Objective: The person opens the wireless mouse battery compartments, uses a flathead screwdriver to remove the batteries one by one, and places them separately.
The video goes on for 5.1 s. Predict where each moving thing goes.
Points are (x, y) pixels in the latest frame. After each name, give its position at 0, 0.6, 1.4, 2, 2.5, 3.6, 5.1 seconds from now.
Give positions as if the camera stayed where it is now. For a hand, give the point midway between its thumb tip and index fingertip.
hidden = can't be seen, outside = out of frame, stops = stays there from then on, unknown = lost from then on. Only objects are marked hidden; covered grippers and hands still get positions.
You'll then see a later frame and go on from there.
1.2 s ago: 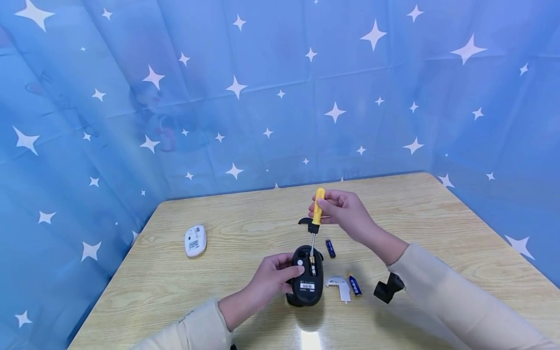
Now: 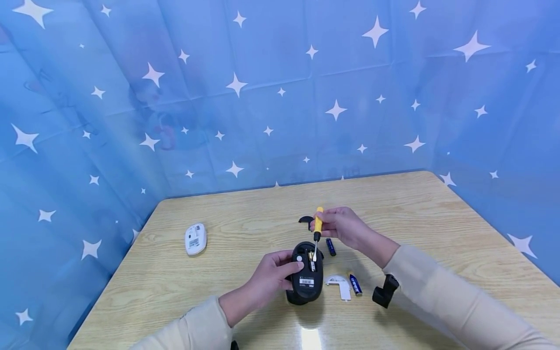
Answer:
yellow-handled screwdriver: (318, 227) (323, 213) (318, 221) (321, 216) (323, 216) (352, 196) (378, 223)
right hand: (322, 215) (330, 198) (324, 209) (327, 200) (330, 202) (361, 177) (383, 209)

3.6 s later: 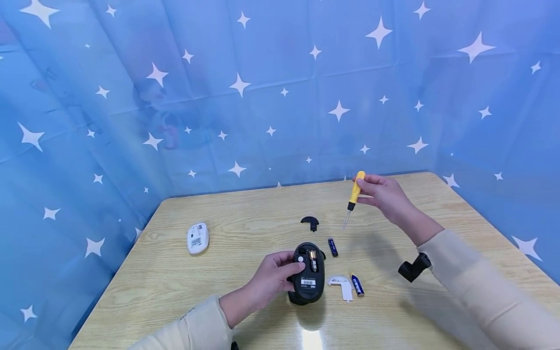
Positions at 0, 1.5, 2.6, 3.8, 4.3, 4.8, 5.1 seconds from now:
yellow-handled screwdriver: (354, 196) (381, 224) stops
right hand: (364, 178) (386, 210) (382, 217) (382, 218) (376, 210) (349, 218) (335, 230)

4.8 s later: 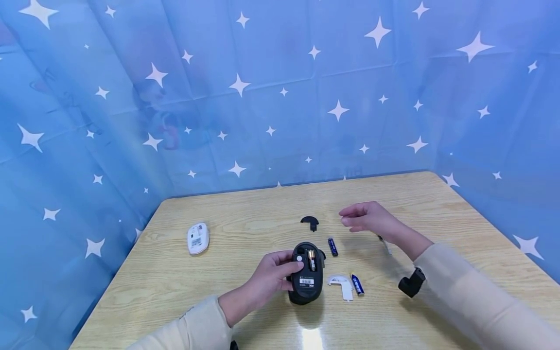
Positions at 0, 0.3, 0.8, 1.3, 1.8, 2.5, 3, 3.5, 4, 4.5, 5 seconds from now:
black and gold battery: (312, 260) (311, 259) (313, 262) (314, 264) (314, 263) (313, 245) (323, 213) (330, 207) (330, 213) (331, 222) (330, 224)
right hand: (349, 217) (335, 229) (322, 252) (319, 258) (319, 257) (319, 235) (328, 205) (335, 199) (337, 206) (337, 214) (336, 216)

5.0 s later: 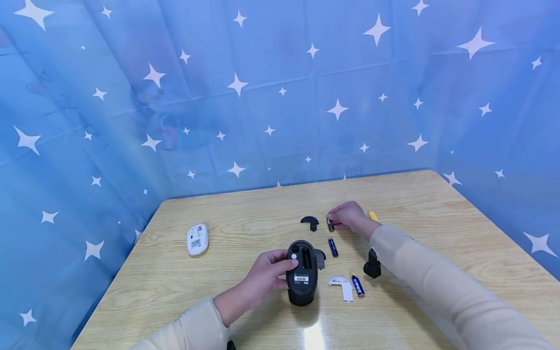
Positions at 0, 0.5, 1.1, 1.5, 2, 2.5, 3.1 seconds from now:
black wireless mouse: (302, 268) (279, 246) (259, 239) (256, 240) (257, 241) (257, 241) hidden
left hand: (305, 260) (282, 240) (263, 234) stops

